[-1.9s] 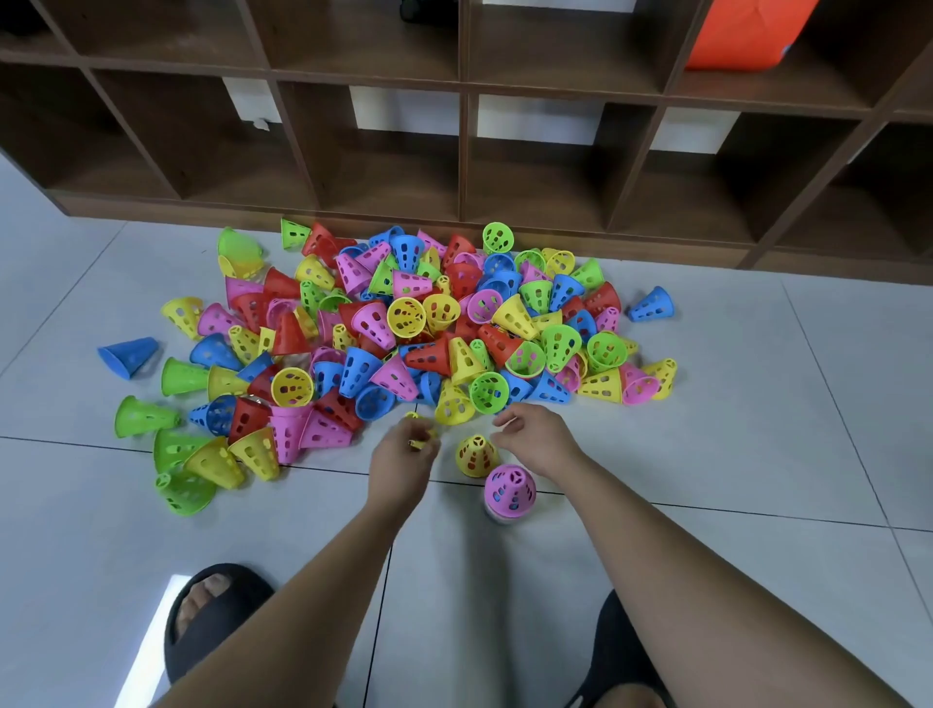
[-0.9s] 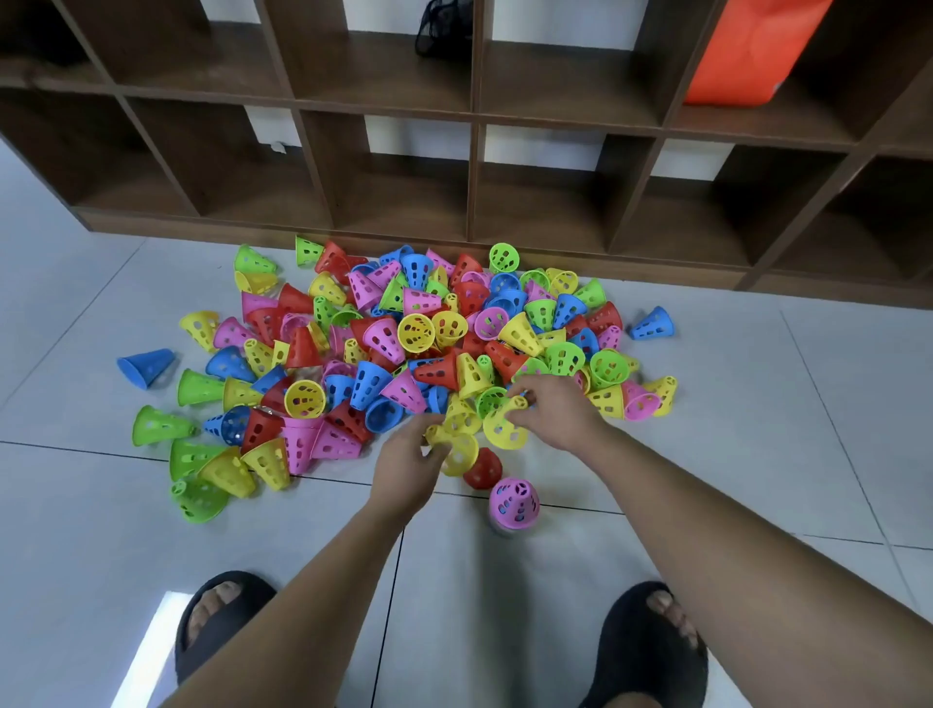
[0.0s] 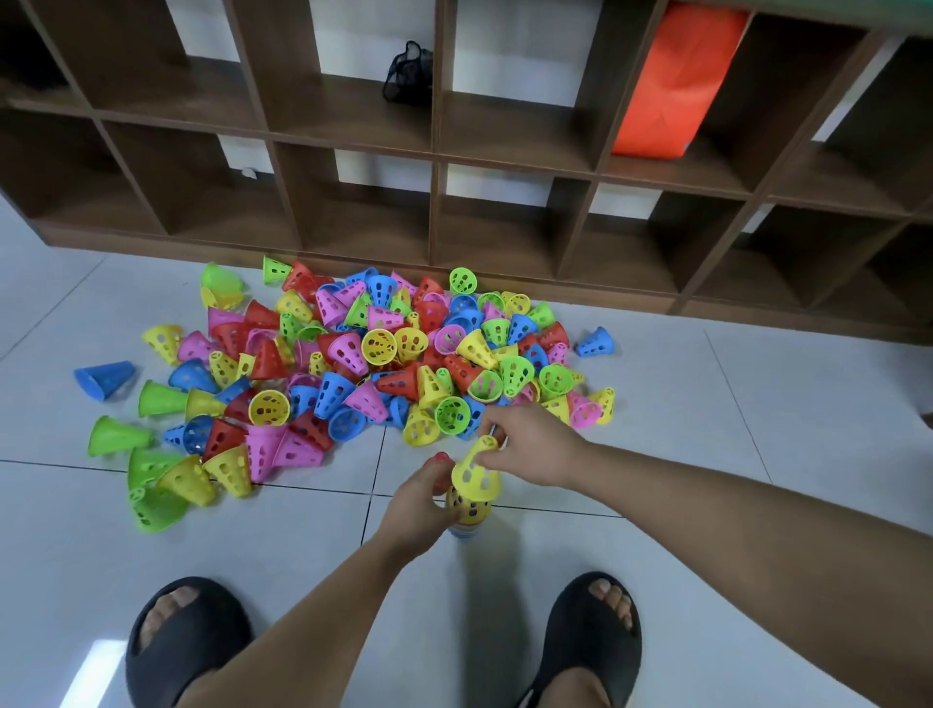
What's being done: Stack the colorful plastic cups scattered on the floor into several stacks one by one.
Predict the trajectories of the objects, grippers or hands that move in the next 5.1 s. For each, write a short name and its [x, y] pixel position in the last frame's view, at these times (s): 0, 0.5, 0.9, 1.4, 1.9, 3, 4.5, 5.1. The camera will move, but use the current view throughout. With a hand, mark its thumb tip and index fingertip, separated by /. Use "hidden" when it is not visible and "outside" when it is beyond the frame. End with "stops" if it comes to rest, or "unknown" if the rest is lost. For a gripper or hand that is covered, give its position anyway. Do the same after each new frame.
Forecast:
yellow plastic cup: [477, 473] [469, 502] [469, 502] [469, 502] [469, 502] hidden hidden hidden
red plastic cup: [442, 461] [441, 468] [440, 476] [437, 465] [467, 453] [467, 503] hidden hidden
green plastic cup: [453, 415] [453, 415] [451, 413] [447, 416] [473, 397] [471, 467] [467, 483] [467, 483]
yellow plastic cup: [430, 387] [430, 387] [430, 387] [430, 387] [430, 387] [430, 387] [456, 424] [482, 481]
green plastic cup: [516, 374] [516, 374] [516, 374] [516, 374] [516, 374] [516, 374] [507, 390] [509, 386]
left hand: [458, 511]/[460, 474] [440, 486]/[445, 455] [436, 484]/[444, 460] [427, 462]/[429, 440] [462, 445]/[457, 408] [434, 477]/[439, 463] [432, 429]/[429, 419] [467, 449]/[479, 454]
right hand: [476, 459]/[486, 440] [496, 430]/[492, 427] [470, 412]/[452, 392] [460, 416]/[452, 401] [484, 387]/[489, 383] [489, 449]/[484, 448] [521, 381]/[525, 378] [513, 378]/[518, 381]

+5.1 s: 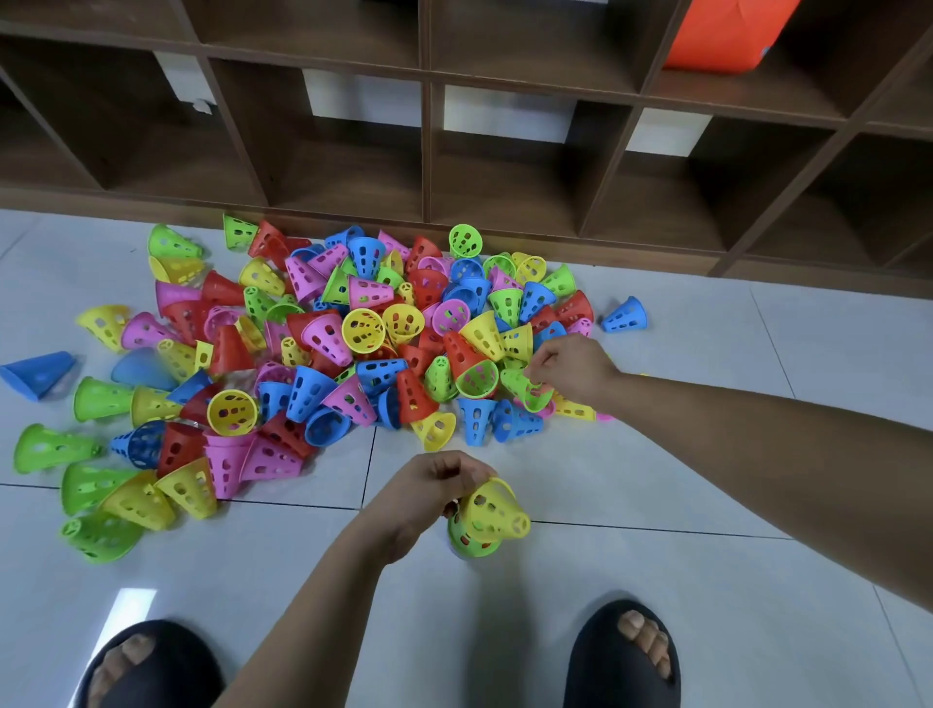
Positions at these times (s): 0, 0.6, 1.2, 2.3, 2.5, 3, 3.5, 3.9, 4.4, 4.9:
yellow plastic cup: [493, 511] [475, 527] hidden hidden hidden hidden hidden hidden hidden hidden
green plastic cup: [525, 387] [474, 462] [475, 528] [475, 528] [475, 528] hidden hidden hidden hidden hidden
yellow plastic cup: [434, 429] [434, 429] [434, 429] [479, 468] [478, 486] [465, 542] hidden hidden hidden hidden
blue plastic cup: [515, 422] [515, 422] [515, 422] [499, 401] [516, 411] [491, 518] [487, 524] [581, 494] [708, 503] [719, 506]
stack of plastic cups: hidden hidden hidden hidden hidden hidden hidden [556, 508] [675, 513] [680, 513]
left hand: [473, 471]/[488, 477] [441, 487]/[448, 486] [430, 449]/[424, 422] [461, 439]/[472, 440] [464, 455]/[475, 456] [467, 496]/[473, 492] [465, 493]/[470, 514] [546, 483]/[560, 493] [664, 494]/[662, 498] [629, 512]/[618, 516]
right hand: [529, 373]/[535, 376] [508, 456]/[498, 448] [535, 456]/[507, 439] [522, 390]/[527, 396] [542, 397]/[548, 406] [516, 496]/[526, 506] [510, 511]/[507, 522] [606, 480]/[584, 504] [724, 503]/[696, 524] [700, 540]/[672, 565]

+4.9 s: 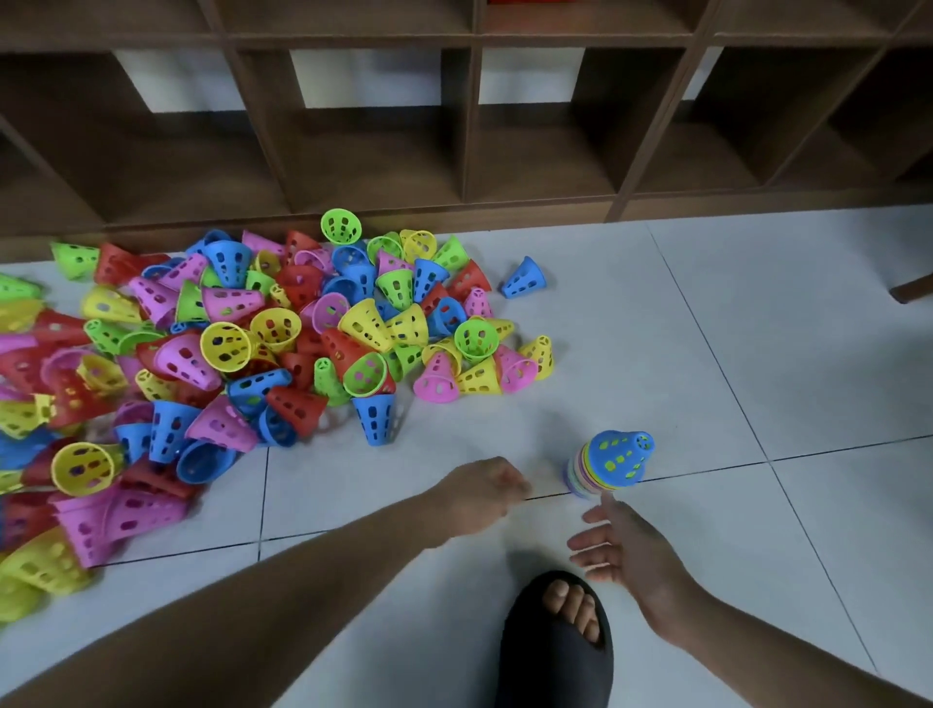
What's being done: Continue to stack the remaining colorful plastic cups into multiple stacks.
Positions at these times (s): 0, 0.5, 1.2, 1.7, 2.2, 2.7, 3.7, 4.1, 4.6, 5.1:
yellow plastic cup: [48, 562] [48, 562] [48, 562] [48, 562] [48, 562] [48, 562] [41, 572] outside outside hidden
yellow plastic cup: [83, 469] [83, 469] [83, 469] [83, 469] [83, 469] [83, 469] [83, 469] [83, 469] [83, 469] [66, 480]
left hand: [529, 485]/[523, 490] [207, 516]/[210, 523] outside outside outside outside outside outside outside outside
right hand: [606, 496]/[585, 527] [421, 482]/[419, 514] outside outside outside outside [18, 561]/[16, 551] outside [2, 558]/outside [28, 499]/[16, 472]

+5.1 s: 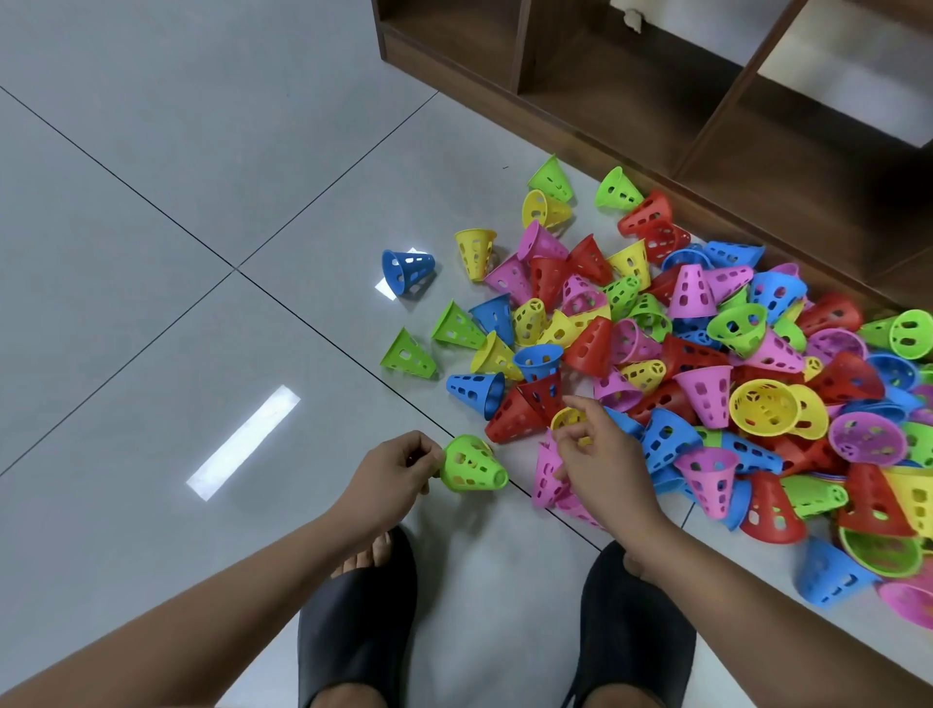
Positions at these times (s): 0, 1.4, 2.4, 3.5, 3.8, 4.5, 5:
yellow plastic cup: [570, 425] [503, 519] [478, 461] [478, 461] [478, 461] hidden hidden
green plastic cup: [408, 355] [424, 371] [451, 433] [453, 467] [453, 467] [421, 491] [464, 454]
pink plastic cup: hidden [562, 448] hidden [572, 426] [546, 434] [486, 458] [486, 458]
left hand: [439, 452]/[439, 468] [413, 403]/[420, 386] [415, 429]/[427, 415] [466, 418]/[474, 403] [475, 442]/[459, 428] [433, 523]/[429, 471] [492, 489]/[469, 424]
right hand: [562, 434]/[561, 402] [525, 492]/[515, 492] [520, 454]/[514, 435] [595, 424]/[590, 419] [576, 428]/[571, 416] [524, 461]/[521, 447] [561, 474]/[559, 457]

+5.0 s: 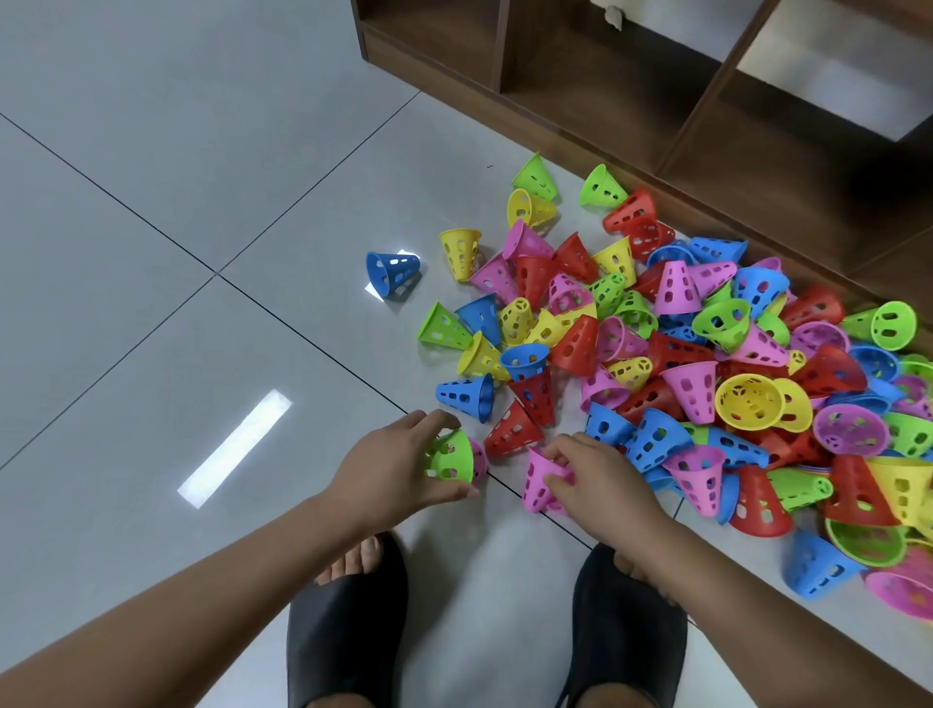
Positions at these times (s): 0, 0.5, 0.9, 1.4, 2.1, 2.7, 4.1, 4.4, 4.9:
pink plastic cup: [544, 480] [528, 482] [473, 457] [466, 462] [466, 462] hidden hidden hidden hidden
pink plastic cup: [581, 500] [581, 500] [581, 500] [572, 495] [564, 490] [521, 454] [467, 459] hidden hidden
blue plastic cup: [466, 396] [466, 396] [466, 396] [447, 391] [475, 429] [469, 460] hidden hidden hidden
yellow plastic cup: [483, 358] [483, 358] [483, 358] [483, 358] [483, 358] [483, 358] [484, 401] [473, 456] [456, 443]
red plastic cup: [512, 432] [512, 432] [512, 432] [512, 432] [512, 432] hidden [518, 449] [529, 426] [472, 466]
left hand: [479, 491]/[455, 426] [469, 489]/[461, 433] [447, 442]/[474, 398] [434, 411]/[445, 386] [449, 404]/[448, 426] [447, 436]/[428, 459] [450, 390]/[452, 387] [446, 431]/[456, 432] [434, 448]/[441, 443]
right hand: [549, 474]/[547, 456] [550, 454]/[544, 456] [504, 443]/[501, 440] [525, 450]/[519, 445] [562, 496]/[554, 479] [548, 431]/[546, 443] [529, 428]/[532, 430] [553, 404]/[552, 410] [496, 445]/[499, 456]

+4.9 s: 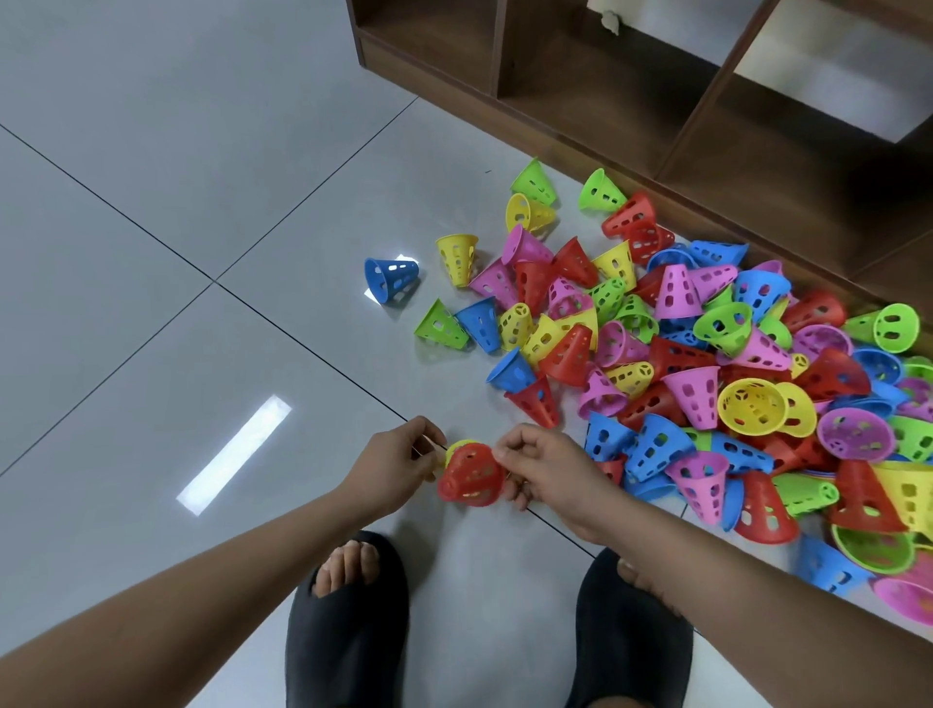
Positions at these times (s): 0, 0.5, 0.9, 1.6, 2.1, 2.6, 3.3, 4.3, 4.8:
green plastic cup: [440, 326] [440, 326] [448, 332] [463, 424] [454, 465] hidden hidden hidden hidden
red plastic cup: [535, 401] [535, 401] [531, 414] [529, 404] [488, 465] [470, 466] [470, 466] hidden hidden
blue plastic cup: [510, 372] [510, 372] [510, 372] [510, 372] [510, 372] [510, 372] [546, 361] [507, 384] hidden
blue plastic cup: [391, 279] [391, 279] [391, 279] [391, 279] [391, 279] [391, 279] [400, 273] [481, 393] [473, 463]
left hand: [434, 456]/[441, 450] [426, 369]/[433, 358] [434, 364]/[439, 338] [437, 399]/[453, 395] [450, 440]/[453, 441] [406, 345]/[408, 332] [413, 317]/[412, 287] [455, 374]/[472, 364] [446, 444]/[461, 434]
right hand: [497, 453]/[500, 464] [532, 408]/[528, 395] [559, 412]/[539, 396] [556, 394]/[550, 392] [516, 446]/[511, 449] [526, 390]/[511, 380] [560, 404]/[525, 389] [503, 442]/[503, 439] [551, 394]/[546, 378]

